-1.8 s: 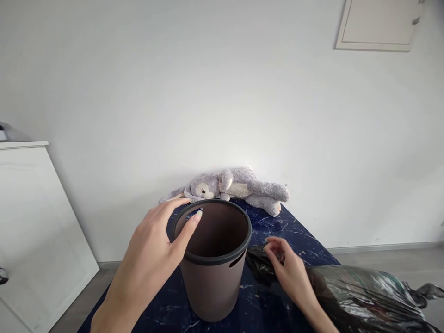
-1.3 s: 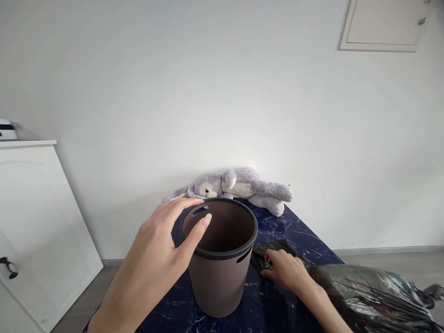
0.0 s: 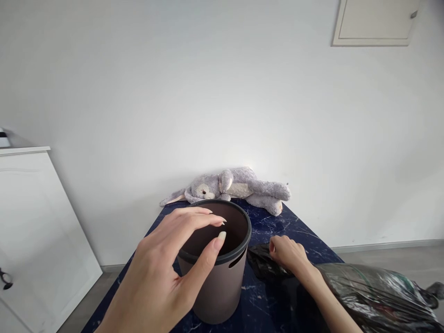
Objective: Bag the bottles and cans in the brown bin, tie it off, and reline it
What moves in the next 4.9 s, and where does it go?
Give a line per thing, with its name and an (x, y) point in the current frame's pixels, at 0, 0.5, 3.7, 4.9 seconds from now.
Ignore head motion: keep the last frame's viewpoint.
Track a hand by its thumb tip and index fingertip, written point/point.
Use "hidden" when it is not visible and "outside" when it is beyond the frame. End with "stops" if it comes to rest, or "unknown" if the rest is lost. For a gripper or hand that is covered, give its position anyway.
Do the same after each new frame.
empty black bin liner: (269, 264) (269, 263) (215, 235) hidden
left hand: (220, 240)/(225, 224) (228, 244)/(236, 232) unknown
right hand: (269, 254)/(273, 249) (263, 249)/(268, 245) (299, 204)/(297, 189) (316, 222)/(308, 251)

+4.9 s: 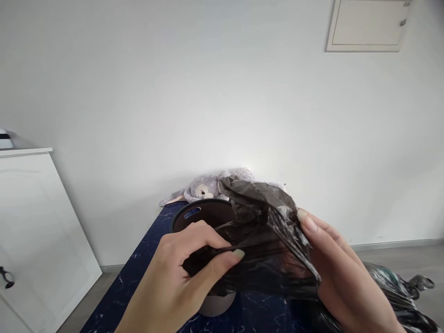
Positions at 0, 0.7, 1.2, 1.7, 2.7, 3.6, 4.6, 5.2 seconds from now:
empty black bin liner: (264, 242) (276, 246) (276, 243) (237, 225) (235, 223) (211, 220) (213, 226) (211, 226)
left hand: (238, 247)/(232, 266) (247, 273)/(261, 253) (213, 217)/(200, 185) (197, 213)/(183, 187) (212, 229)/(202, 224) (206, 211)/(201, 203) unknown
right hand: (295, 215)/(290, 242) (286, 235)/(276, 215) unknown

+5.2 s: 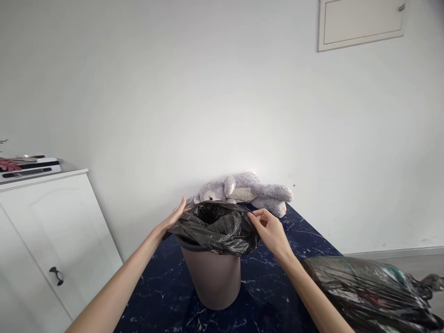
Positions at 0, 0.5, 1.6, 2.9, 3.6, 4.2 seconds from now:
brown plastic waste bin: (213, 264) (213, 264) (213, 264) (288, 227) stops
empty black bin liner: (214, 228) hidden (207, 250) (287, 221) stops
right hand: (248, 212)/(250, 220) (248, 227)/(250, 228) (218, 263)/(210, 251) (272, 213)/(274, 206) (227, 291)/(222, 285) unknown

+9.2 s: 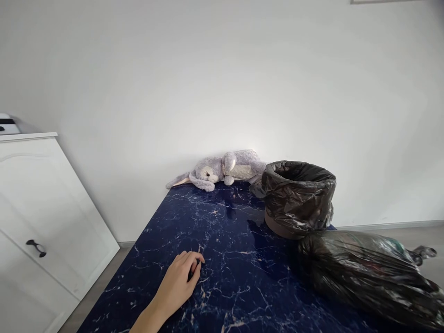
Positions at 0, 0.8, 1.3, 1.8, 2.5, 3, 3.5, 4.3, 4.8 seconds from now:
black bag filled with bottles: (364, 274) (270, 249) (224, 238) (224, 236) (224, 237) (224, 238) (224, 240) (225, 249) (223, 250)
clear plastic bottle with teal cap: hidden hidden (225, 221) (226, 218) (225, 219) (226, 219) (225, 223) (225, 230) (227, 234)
left hand: (202, 263)/(204, 266) (200, 264)/(204, 267) (201, 265)/(205, 266) (205, 265)/(208, 267) (206, 265)/(207, 269) (206, 265)/(208, 269) (202, 264)/(206, 253) (209, 272)/(215, 261) (201, 260)/(203, 253)

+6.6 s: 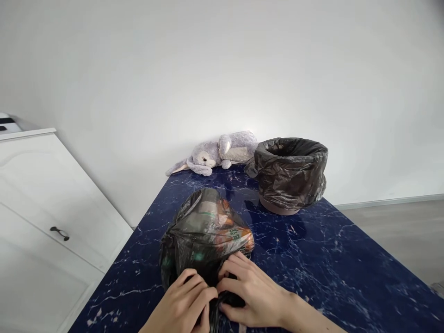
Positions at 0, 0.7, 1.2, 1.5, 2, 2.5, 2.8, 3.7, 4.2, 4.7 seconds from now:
black bag filled with bottles: (207, 242) (209, 244) (207, 243) (207, 245) (204, 246) (202, 244) (201, 241) (200, 245) (199, 248) (201, 253)
clear plastic bottle with teal cap: (205, 220) (205, 220) (205, 220) (205, 220) (205, 220) (205, 220) (205, 220) (203, 219) (182, 233) (115, 251)
left hand: (204, 299)/(221, 303) (183, 257)/(190, 236) (184, 275)/(200, 259) (183, 271)/(188, 256) (184, 238)/(178, 242) (173, 237)/(177, 237) (179, 244)/(179, 250) (196, 249)/(188, 233) (162, 252)/(157, 250) (73, 218)/(65, 222)
right hand: (221, 307)/(219, 297) (219, 302)/(217, 289) (218, 302)/(215, 288) (220, 296)/(216, 284) (221, 288)/(216, 280) (225, 278)/(216, 270) (224, 277)/(215, 270) (223, 278)/(213, 271) (224, 279)/(215, 274) (224, 281)/(217, 277)

